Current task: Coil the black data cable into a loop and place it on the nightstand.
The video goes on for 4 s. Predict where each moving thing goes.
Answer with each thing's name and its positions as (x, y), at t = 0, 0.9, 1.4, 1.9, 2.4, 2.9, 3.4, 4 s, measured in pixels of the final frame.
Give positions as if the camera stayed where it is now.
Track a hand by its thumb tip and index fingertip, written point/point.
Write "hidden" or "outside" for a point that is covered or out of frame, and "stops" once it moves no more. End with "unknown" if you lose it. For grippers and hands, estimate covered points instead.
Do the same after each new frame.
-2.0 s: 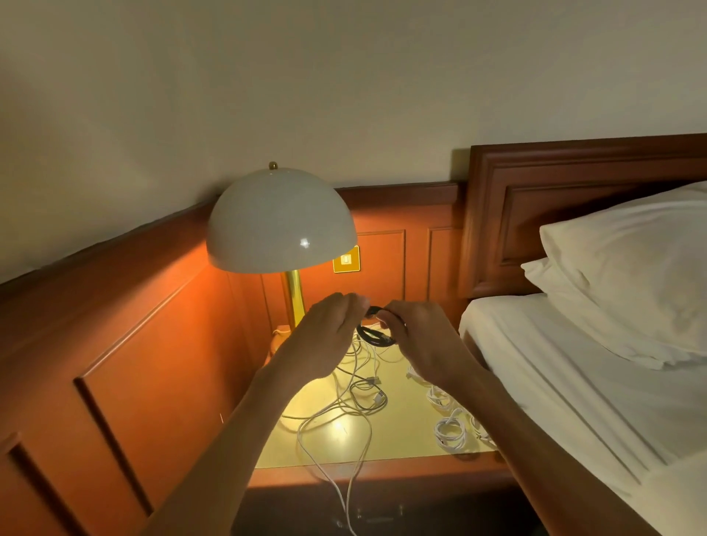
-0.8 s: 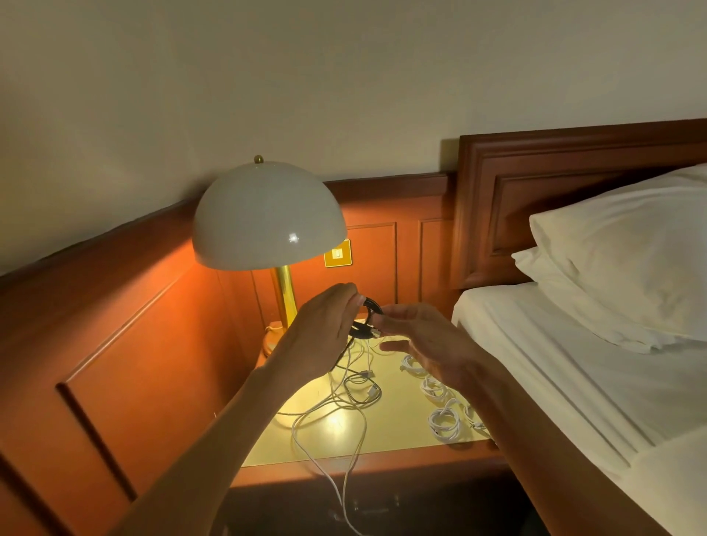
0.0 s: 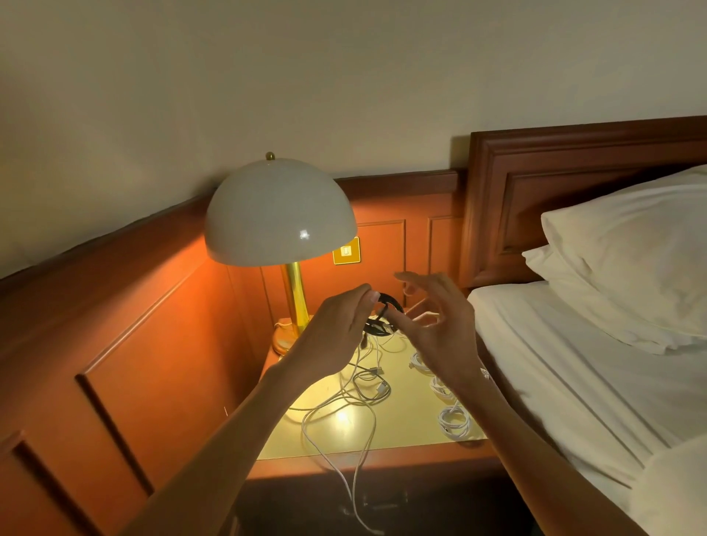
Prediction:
thick black data cable: (380, 315) (364, 303) (386, 314) (384, 308) (383, 317) (385, 332) (383, 338) (370, 332)
left hand: (377, 293)/(379, 313) (354, 282)/(365, 297) (377, 290)/(380, 314) (377, 289)/(374, 301) (373, 301)/(372, 305) (369, 332)/(377, 316) (363, 342)/(370, 327) (365, 315)/(365, 321)
right hand: (385, 308)/(395, 283) (411, 297)/(408, 283) (396, 313)/(388, 308) (403, 303)/(388, 305) (371, 311)/(380, 306) (385, 339)/(386, 334) (383, 346)/(387, 342) (383, 350)/(373, 335)

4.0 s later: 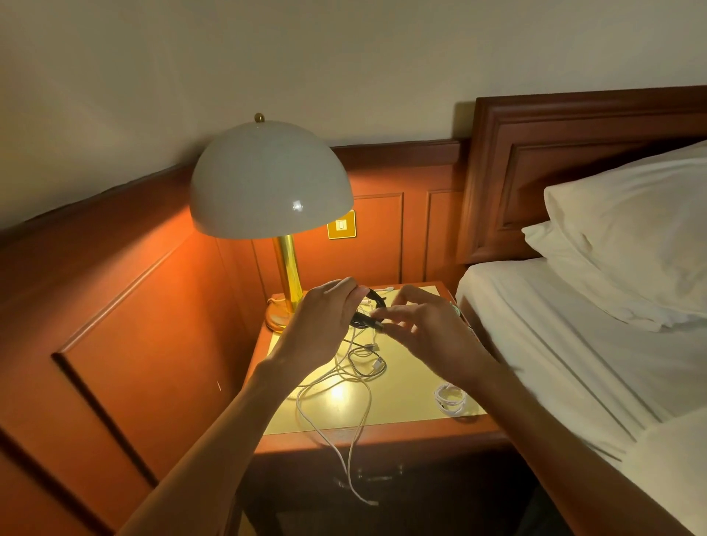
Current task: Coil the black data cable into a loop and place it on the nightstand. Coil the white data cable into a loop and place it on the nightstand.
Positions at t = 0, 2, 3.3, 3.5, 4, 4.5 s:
thick black data cable: (368, 309) (348, 312) (411, 308) (433, 305) (416, 314) (419, 314)
white data cable: (385, 321) (385, 321) (385, 321) (418, 266) (401, 234) (413, 164)
left hand: (363, 291)/(363, 298) (347, 286)/(348, 299) (398, 284)/(407, 310) (395, 302)/(390, 304) (369, 278)/(373, 285) (386, 200)/(379, 217)
right hand: (381, 328)/(371, 312) (361, 319)/(352, 341) (420, 302)/(420, 298) (441, 298)/(442, 299) (427, 308)/(425, 309) (369, 252)/(371, 243)

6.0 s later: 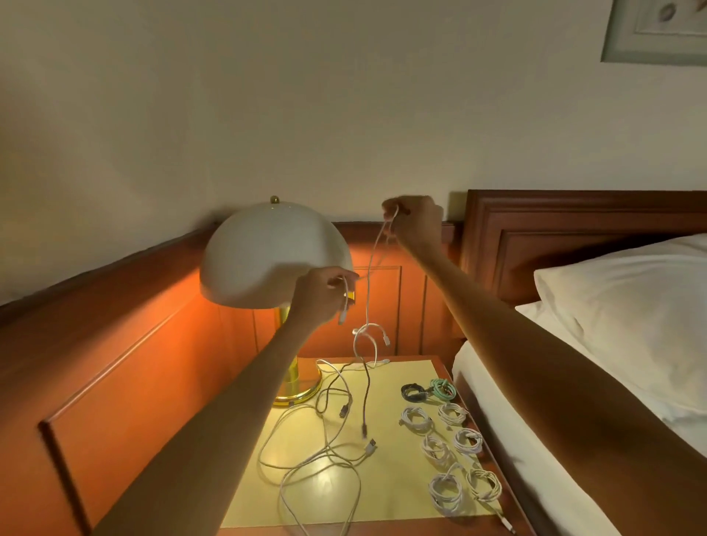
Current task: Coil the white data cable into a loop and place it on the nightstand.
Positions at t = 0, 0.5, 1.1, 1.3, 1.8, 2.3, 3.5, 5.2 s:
white data cable: (369, 271) (376, 258) (385, 240) (387, 236) (406, 240) (419, 245) (402, 281) (427, 336)
thin black cable: (349, 381) (349, 381) (357, 402) (353, 402) (332, 406) (325, 413) (352, 372) (338, 455)
left hand: (346, 283)/(357, 277) (358, 333)/(341, 311) (343, 381)/(341, 382) (332, 388)/(335, 386) (308, 389)/(308, 388) (300, 392)/(299, 388) (363, 321)/(368, 335) (350, 271)/(374, 286)
right hand: (397, 215)/(383, 215) (397, 188)/(390, 187) (411, 164)/(407, 165) (432, 145)/(429, 143) (459, 177)/(453, 171) (487, 175)/(480, 172) (442, 241)/(438, 243) (431, 293)/(433, 290)

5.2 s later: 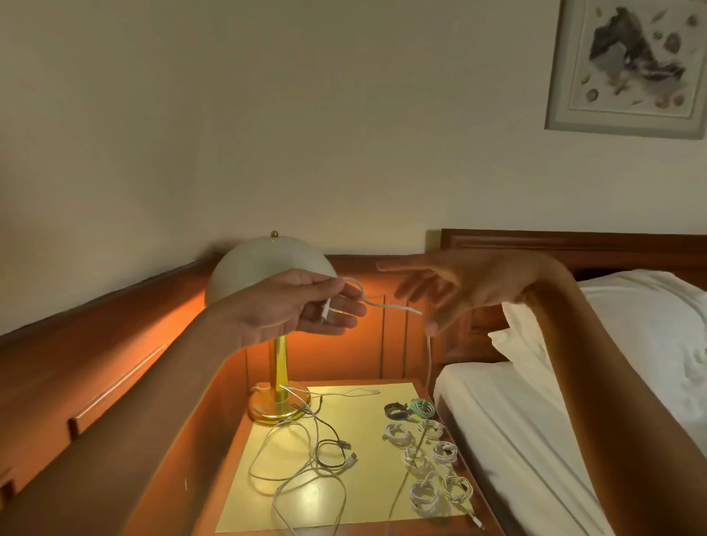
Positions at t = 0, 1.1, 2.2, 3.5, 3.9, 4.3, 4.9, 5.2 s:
white data cable: (387, 307) (337, 343) (352, 353) (329, 332) (346, 374) (337, 352) (351, 365) (338, 345)
left hand: (342, 285)/(359, 297) (336, 308)/(346, 300) (355, 346)/(368, 358) (324, 315)/(337, 310) (347, 361)/(362, 380) (333, 332)/(343, 329) (347, 363)/(353, 381) (329, 328)/(332, 331)
right hand: (402, 304)/(404, 304) (343, 359)/(343, 380) (359, 334)/(366, 335) (343, 367)/(333, 379) (373, 345)/(369, 345) (341, 392)/(334, 392) (373, 346)/(361, 338) (353, 353)/(341, 343)

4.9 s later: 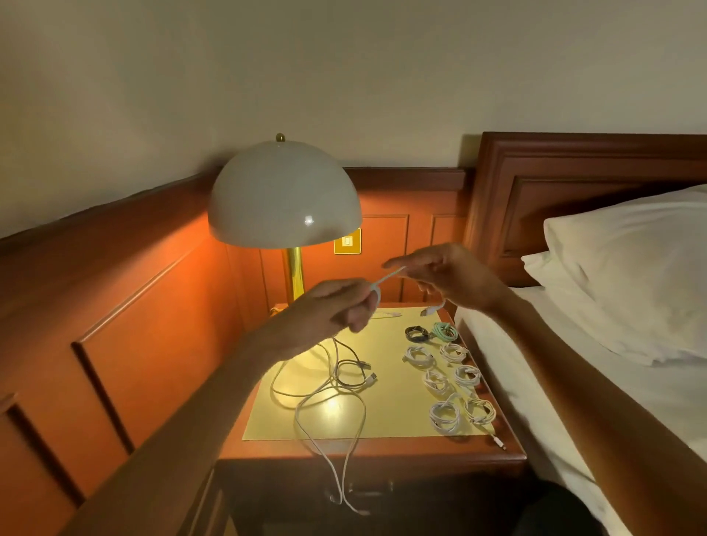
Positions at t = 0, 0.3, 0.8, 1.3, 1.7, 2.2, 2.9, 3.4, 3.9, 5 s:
white data cable: (374, 293) (358, 270) (351, 274) (354, 276) (353, 266) (371, 291) (392, 297) (386, 300) (383, 309) (377, 315)
left hand: (370, 291)/(377, 312) (348, 250)/(352, 254) (338, 256)/(337, 268) (339, 242)/(352, 281) (327, 236)/(356, 245) (352, 272)/(372, 288) (392, 267)/(403, 286) (381, 274)/(392, 287) (378, 286)/(376, 308) (375, 291)/(380, 311)
right hand: (401, 272)/(386, 262) (376, 279)/(362, 267) (370, 291)/(351, 272) (365, 288)/(351, 279) (371, 271)/(356, 267) (389, 273)/(378, 278) (415, 275)/(406, 271) (397, 288)/(394, 285) (388, 307)/(384, 308) (374, 318)/(389, 296)

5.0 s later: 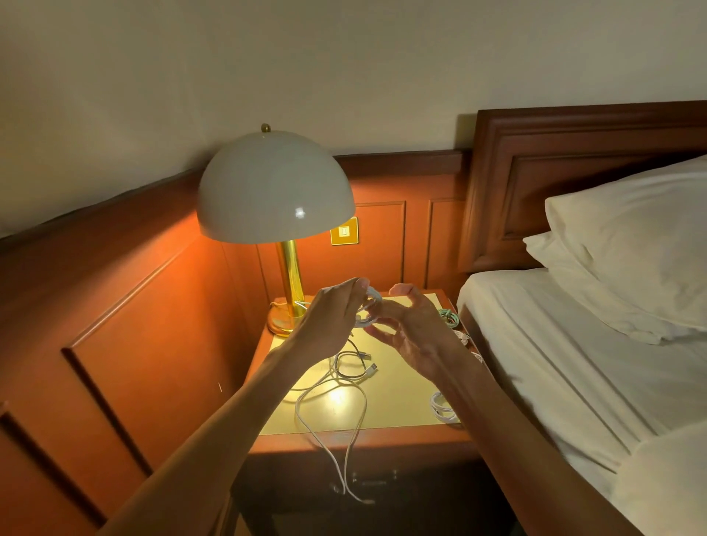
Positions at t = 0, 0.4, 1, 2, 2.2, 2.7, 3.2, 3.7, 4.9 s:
white data cable: (369, 306) (365, 306) (359, 288) (364, 299) (361, 299) (359, 304) (359, 297) (365, 305) (371, 307)
left hand: (365, 282)/(371, 302) (364, 275)/(372, 304) (351, 260)/(363, 285) (350, 274)/(359, 278) (355, 271)/(361, 274) (359, 282)/(361, 295) (346, 277)/(358, 293) (363, 280)/(368, 302) (355, 290)/(366, 302)
right hand: (365, 310)/(381, 286) (373, 297)/(369, 286) (389, 308)/(386, 300) (364, 294)/(356, 293) (363, 293)/(358, 295) (359, 293)/(356, 306) (369, 308)/(369, 320) (382, 330)/(370, 349) (386, 323)/(387, 312)

